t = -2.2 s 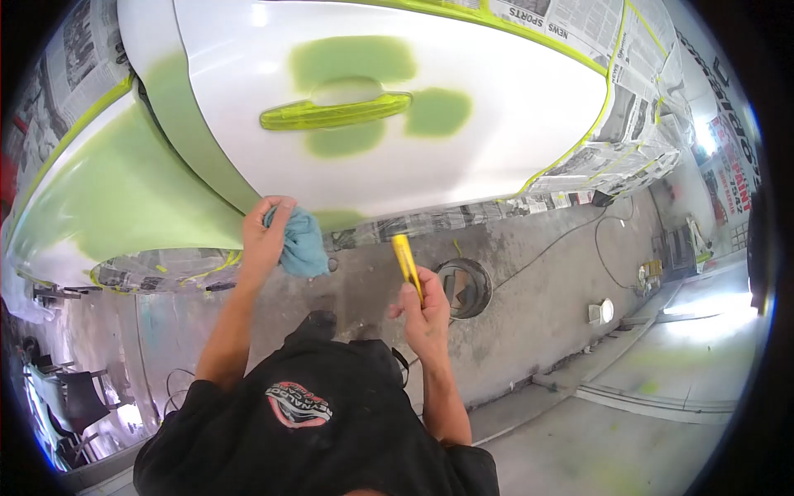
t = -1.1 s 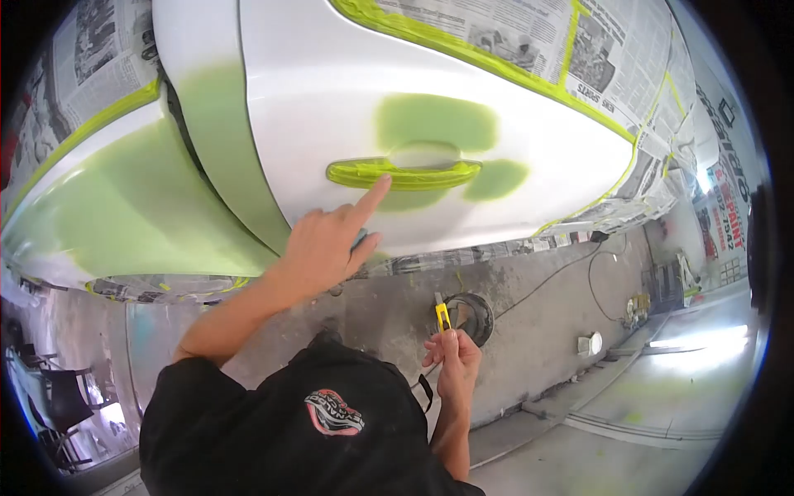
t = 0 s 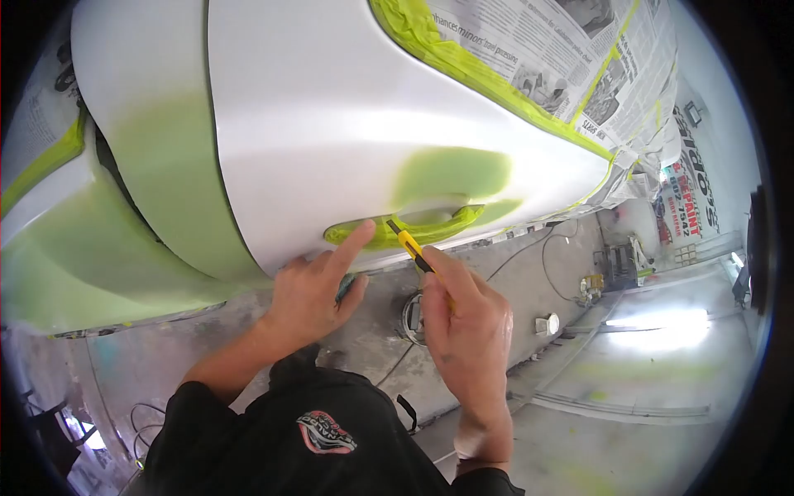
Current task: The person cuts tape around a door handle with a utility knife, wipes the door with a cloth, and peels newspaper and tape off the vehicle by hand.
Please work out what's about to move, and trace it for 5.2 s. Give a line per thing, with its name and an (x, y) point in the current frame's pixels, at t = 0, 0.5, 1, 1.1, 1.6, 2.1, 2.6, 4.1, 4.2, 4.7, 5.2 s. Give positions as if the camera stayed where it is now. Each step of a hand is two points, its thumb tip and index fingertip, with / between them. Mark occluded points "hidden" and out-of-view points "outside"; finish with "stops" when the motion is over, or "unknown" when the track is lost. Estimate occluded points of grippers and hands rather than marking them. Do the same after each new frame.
yellow utility knife: (414, 250) (407, 245) (402, 243) (400, 243) (400, 244) (401, 245) (401, 243) (398, 240) (399, 240) (406, 245) (400, 242)
right hand: (432, 285)/(432, 254) (422, 282)/(426, 248) (418, 286)/(419, 256) (415, 289)/(415, 253) (412, 298)/(419, 247) (416, 285)/(417, 257) (413, 285)/(416, 254) (411, 302)/(420, 247) (415, 300)/(423, 247) (418, 298)/(425, 250) (415, 293)/(417, 255)

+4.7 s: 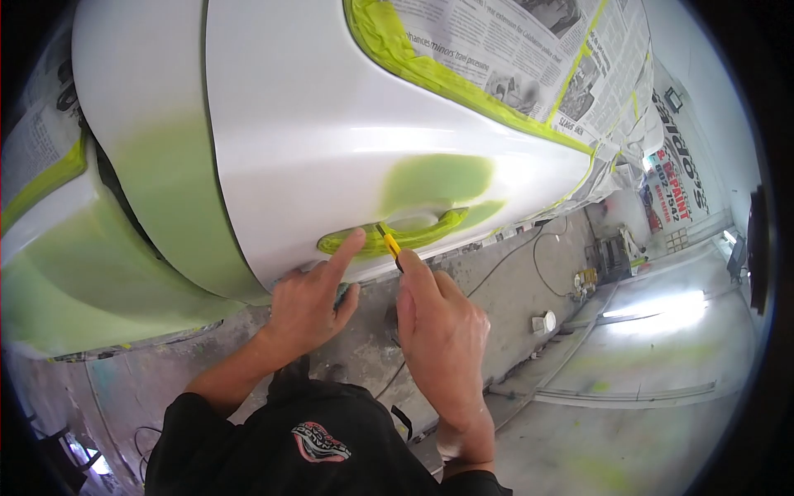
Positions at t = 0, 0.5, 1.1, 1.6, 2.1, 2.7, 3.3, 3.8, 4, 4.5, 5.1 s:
yellow utility knife: (395, 249) (389, 247) (389, 261) (381, 277) (369, 275) (365, 266) (360, 261) (363, 261) (362, 256) (362, 261) (360, 267)
blue cloth: (341, 294) (340, 293) (340, 294) (341, 295) (344, 296) (355, 309) (338, 295) (336, 290) (336, 290) (334, 289) (340, 290)
left hand: (351, 290)/(355, 232) (349, 291)/(354, 232) (348, 290)/(353, 234) (349, 289)/(353, 231) (351, 290)/(351, 231) (358, 273)/(366, 234) (356, 259)/(361, 231) stops
right hand: (409, 298)/(413, 253) (406, 293)/(405, 257) (409, 315)/(412, 267) (379, 314)/(395, 279) (366, 305)/(379, 276) (360, 280)/(375, 266) (354, 276)/(367, 266) (350, 278)/(373, 255) (349, 276)/(372, 251) (349, 279)/(375, 254) (348, 288)/(370, 265)

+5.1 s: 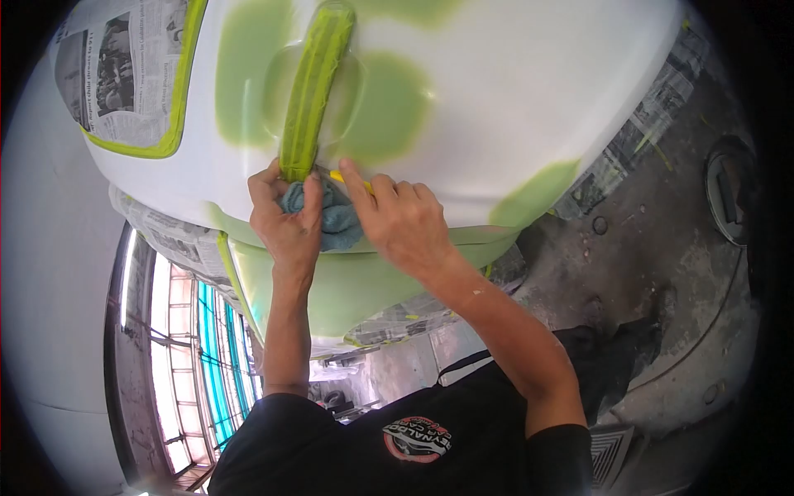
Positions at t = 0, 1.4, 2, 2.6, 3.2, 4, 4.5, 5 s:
yellow utility knife: (341, 177) (338, 185) (333, 179) (335, 169) (364, 184) (288, 242) (420, 317) (484, 371)
blue cloth: (329, 215) (328, 216) (328, 216) (328, 214) (328, 218) (352, 337) (429, 352) (465, 374)
white car door: (306, 66) (306, 66) (306, 66) (306, 66) (306, 66) (306, 66) (285, 35) (314, 20)
left hand: (312, 174)/(285, 163) (309, 178)/(283, 162) (309, 178)/(283, 163) (311, 173)/(283, 162) (310, 178)/(279, 165) (333, 275)/(319, 244) (423, 327)/(425, 326) (486, 381)/(487, 385)
right hand: (374, 199)/(354, 165) (372, 206)/(351, 170) (367, 200)/(346, 165) (364, 192)/(351, 159) (397, 197)/(372, 168) (287, 259)/(294, 238) (261, 202)/(238, 152) (292, 187)/(298, 134)

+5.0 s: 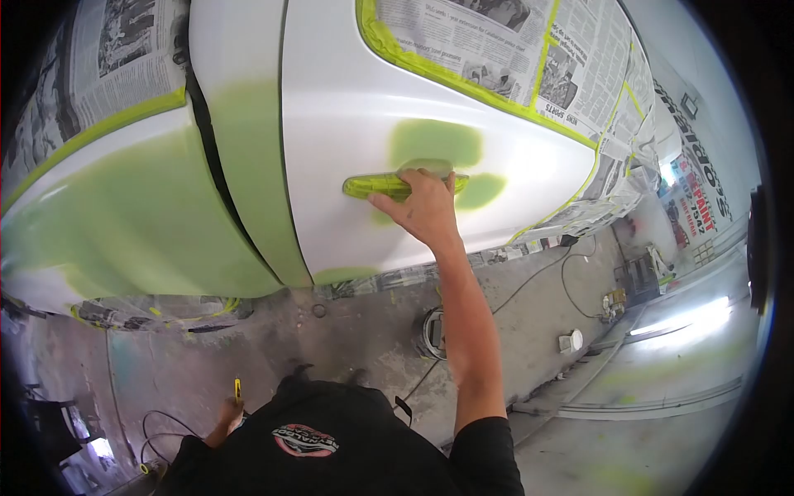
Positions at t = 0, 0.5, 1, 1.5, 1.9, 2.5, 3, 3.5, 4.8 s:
yellow utility knife: (238, 391) (242, 370) (237, 378) (241, 382) (237, 381) (245, 351) (288, 320) (301, 318) (442, 469)
blue cloth: (262, 385) (250, 404) (246, 412) (249, 412) (247, 414) (252, 387) (273, 362) (290, 358) hidden
white car door: (437, 139) (436, 139) (433, 137) (434, 137) (441, 145) (473, 192) (529, 214) (590, 310) (546, 213)
left hand: (243, 400)/(239, 404) (247, 380)/(243, 382) (243, 389)/(239, 395) (247, 392)/(244, 396) (243, 391)/(241, 395) (249, 364)/(246, 363) (285, 336)/(281, 328) (303, 335)/(301, 335) (432, 478)/(477, 468)
right hand: (374, 199)/(400, 182) (376, 200)/(403, 179) (376, 199)/(405, 180) (374, 199)/(409, 189) (378, 222)/(413, 197) (427, 316)/(461, 275) (529, 359)/(501, 336) (554, 389)/(524, 368) (545, 457)/(560, 413)

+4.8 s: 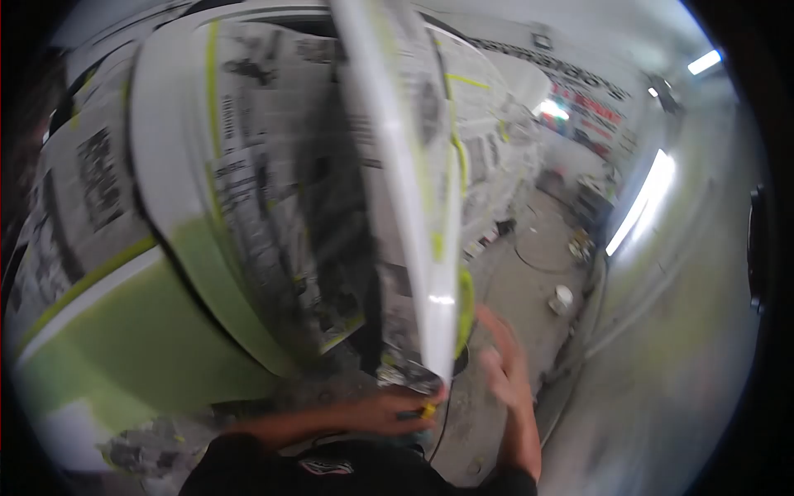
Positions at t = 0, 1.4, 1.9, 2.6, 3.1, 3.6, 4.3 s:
yellow utility knife: (422, 410) (468, 357) (460, 383) (477, 434) hidden hidden hidden
blue cloth: hidden (452, 398) (389, 467) outside (326, 481) (314, 459) (336, 470)
white car door: (422, 211) (547, 287) (463, 203) stops
left hand: (424, 426)/(446, 394) (471, 373)/(476, 372) (445, 408)/(440, 369) outside (320, 462)/(310, 465) (307, 440)/(305, 445) (321, 455)/(319, 463)
right hand: (486, 349)/(481, 316) (645, 334)/(651, 329) (459, 381)/(448, 385) (475, 434)/(473, 444) (456, 448)/(456, 447) (444, 432)/(437, 423) (447, 396)/(442, 391)

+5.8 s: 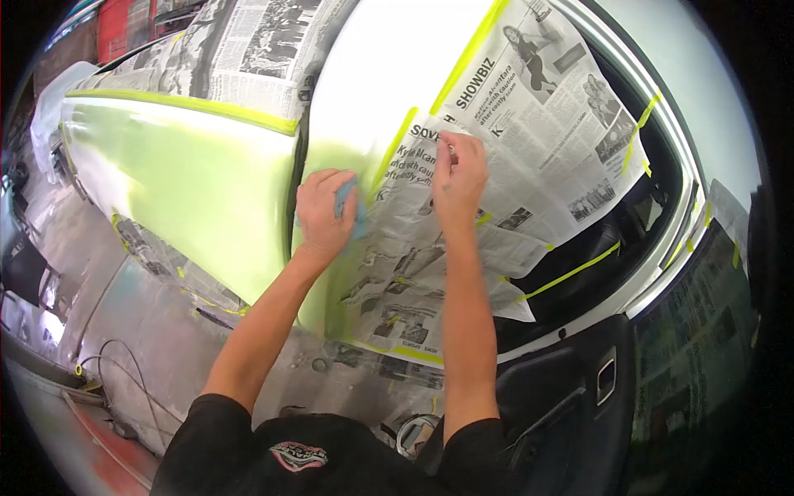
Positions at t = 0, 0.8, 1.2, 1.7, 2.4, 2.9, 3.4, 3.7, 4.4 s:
blue cloth: (351, 208) (353, 207) (356, 211) (356, 213) (415, 313) (406, 273) (420, 267) (424, 269) (428, 266)
taped newspaper sheet: (416, 174) (419, 169) (423, 176) (414, 171) (414, 175) (403, 168) stops
left hand: (350, 191)/(349, 173) (350, 189)/(350, 174) (350, 189)/(351, 173) (350, 188)/(350, 174) (452, 262)/(458, 226) (449, 218)/(456, 198) (439, 217)/(435, 210) (440, 215)/(441, 205) (443, 223)/(442, 217)
right hand: (443, 142)/(443, 134) (476, 160)/(479, 148) (477, 190)/(476, 181) (444, 211)/(446, 200) (459, 221)/(449, 205) (464, 214)/(459, 192) (458, 200)/(455, 194) (447, 197)/(458, 196) (448, 195)/(459, 190)

